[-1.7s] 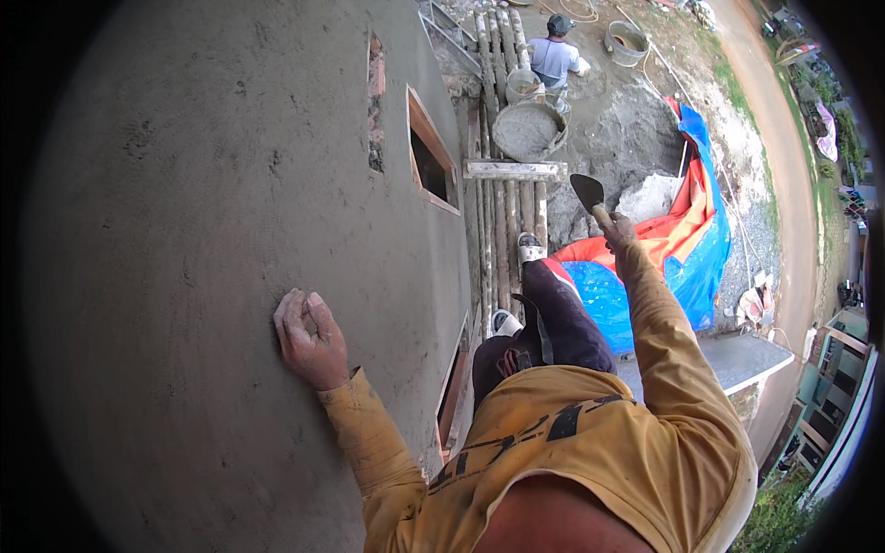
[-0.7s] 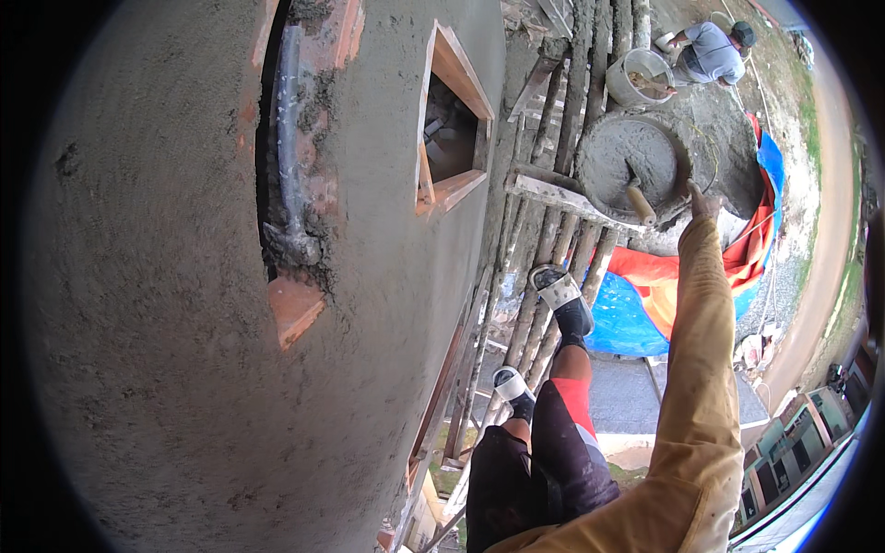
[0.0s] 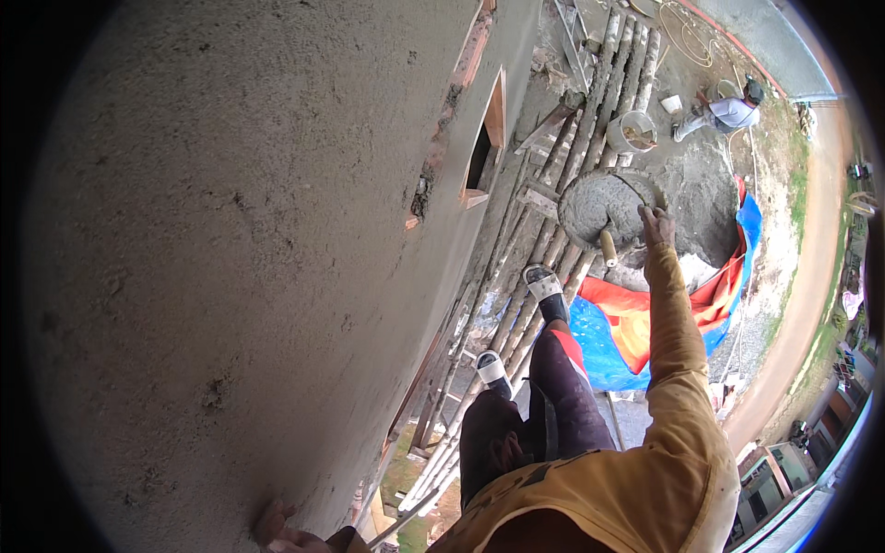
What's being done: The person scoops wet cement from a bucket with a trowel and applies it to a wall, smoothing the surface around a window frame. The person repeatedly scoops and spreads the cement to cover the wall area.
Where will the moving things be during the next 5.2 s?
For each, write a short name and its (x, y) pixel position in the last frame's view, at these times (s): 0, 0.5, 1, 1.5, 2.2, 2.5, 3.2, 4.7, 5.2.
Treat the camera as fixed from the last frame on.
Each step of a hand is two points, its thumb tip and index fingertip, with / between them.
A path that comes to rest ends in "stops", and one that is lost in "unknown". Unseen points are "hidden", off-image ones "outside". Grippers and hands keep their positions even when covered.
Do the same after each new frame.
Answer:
steel trowel with wooden handle: (607, 236) (552, 298) hidden hidden (418, 475) (436, 492) (439, 527) (422, 480) (422, 480)
cement-filled bucket with wire handle: (610, 210) (531, 277) (483, 367) (440, 438) (432, 492) (451, 501) (451, 533) (433, 487) (433, 487)
left hand: (272, 518)/(278, 491) (295, 472)/(295, 476) (305, 458)/(306, 440) (428, 459)/(463, 445) (419, 501)/(445, 489) (445, 515)/(463, 501) outside/(457, 546) (409, 501)/(418, 500) outside
right hand: (641, 207)/(645, 212) (554, 273)/(558, 264) (478, 387)/(479, 379) (474, 449)/(463, 437) (330, 518)/(326, 508) (327, 517)/(324, 508) (326, 500)/(323, 489) (382, 470)/(383, 458) (342, 511)/(340, 501)

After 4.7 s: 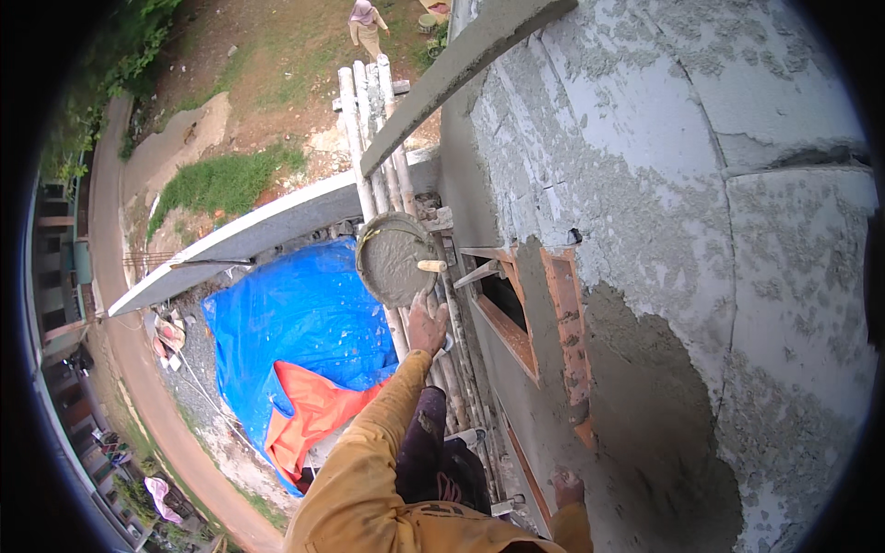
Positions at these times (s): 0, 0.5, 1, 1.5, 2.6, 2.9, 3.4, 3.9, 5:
long cement-coated screed board: (445, 80) (445, 80) (445, 80) (445, 80) (475, 34) (367, 85) (376, 305) (586, 511) (495, 526)
left hand: (446, 305)/(424, 289) (688, 503)/(730, 453) unknown
right hand: (555, 476)/(556, 472) (607, 466)/(607, 456) outside/(667, 549) outside/(767, 547) unknown

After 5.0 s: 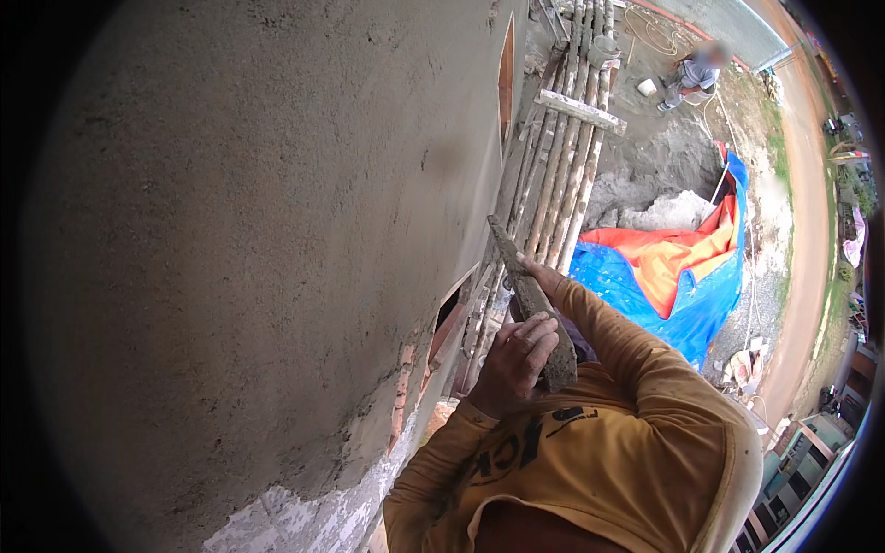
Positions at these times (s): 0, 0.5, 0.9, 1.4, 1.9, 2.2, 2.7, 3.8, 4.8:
long cement-coated screed board: (530, 294) (524, 269) (528, 274) (500, 304) (499, 310) (493, 297) (536, 273) (608, 333) (606, 194)
left hand: (547, 368)/(547, 337) (543, 350)/(525, 308) (428, 359)/(395, 342) (518, 353)/(481, 336) (512, 359)/(477, 341) (504, 362)/(471, 336) (493, 372)/(471, 332) (265, 340)/(239, 318) (261, 337)/(235, 316)
right hand: (513, 263)/(511, 282) (514, 253)/(512, 258) (519, 249)/(519, 253) (497, 281)/(502, 280) (498, 281)/(508, 282) (495, 268)/(507, 266) (547, 256)/(561, 254) (607, 330)/(619, 325) (640, 283)/(649, 276)

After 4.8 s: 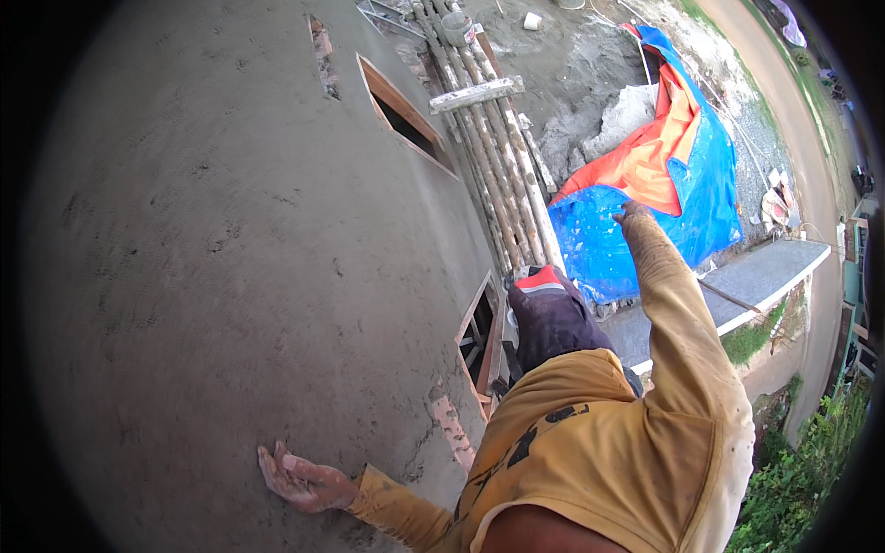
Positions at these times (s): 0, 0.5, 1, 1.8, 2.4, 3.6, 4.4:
cement-filled bucket with wire handle: hidden hidden hidden (568, 431) (568, 431) (568, 431) (567, 397)
left hand: (282, 461)/(264, 452) (287, 457)/(267, 449) (320, 463)/(301, 470) (314, 527)/outside (517, 444)/(516, 444) (603, 368)/(601, 368) (595, 419)/(598, 413)
right hand: (618, 220)/(625, 207) (570, 255)/(573, 241) (454, 287)/(450, 278) (428, 394)/(423, 387) (464, 364)/(458, 355) (493, 312)/(486, 306) (543, 398)/(540, 401)

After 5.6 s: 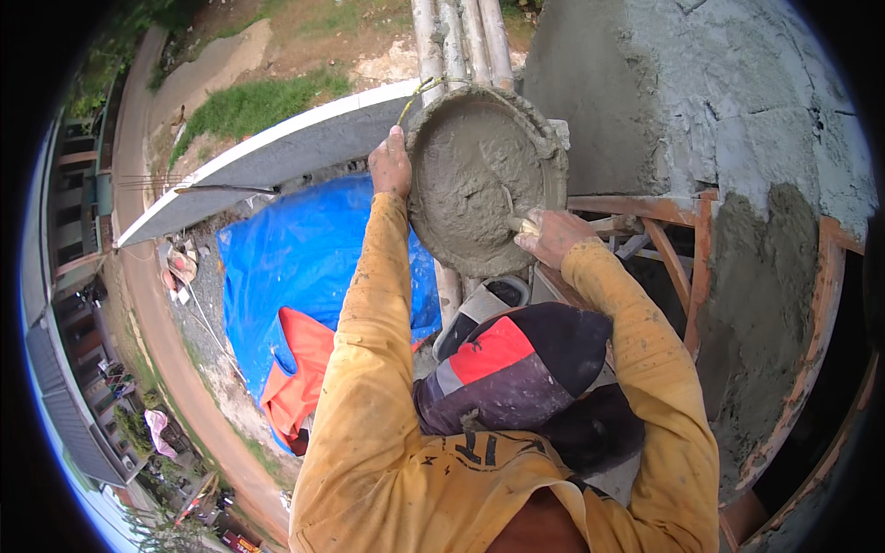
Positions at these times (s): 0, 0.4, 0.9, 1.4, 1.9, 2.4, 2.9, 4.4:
steel trowel with wooden handle: (512, 217) (549, 237) (678, 221) (575, 174) (520, 224) (627, 141) (572, 195) (532, 177)
left hand: (396, 127)/(403, 146) (394, 125)/(402, 145) (396, 122)/(402, 137) (393, 130)/(403, 143) (393, 163)/(408, 170) (386, 164)/(404, 169) (394, 160)/(409, 169) (387, 163)/(403, 170)
right hand: (527, 240)/(541, 224) (559, 269)/(570, 247) (675, 236)/(666, 242) (626, 234)/(634, 207) (546, 264)/(558, 240) (651, 181)/(640, 186) (629, 247)/(637, 219) (578, 222)/(578, 208)

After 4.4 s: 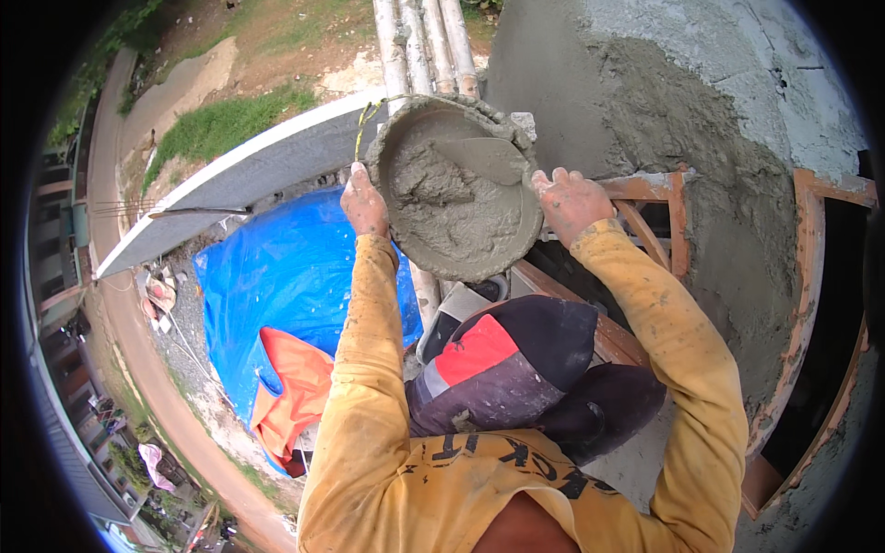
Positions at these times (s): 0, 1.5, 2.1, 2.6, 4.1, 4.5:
steel trowel with wooden handle: (501, 163) (491, 228) (476, 130) (656, 103) (676, 47) (516, 191)
cement-filled bucket with wire handle: (454, 187) (469, 183) (453, 198) (454, 191) (455, 192) (476, 177)
left hand: (356, 164)/(372, 171) (372, 159)/(384, 166) (353, 177)/(372, 187) (357, 179)/(374, 186) (361, 181)/(375, 188) (393, 155)/(406, 169)
right hand: (551, 207)/(549, 193) (522, 250)/(523, 232) (536, 177)/(536, 152) (671, 152)/(674, 139) (696, 87)/(696, 76) (539, 215)/(540, 204)

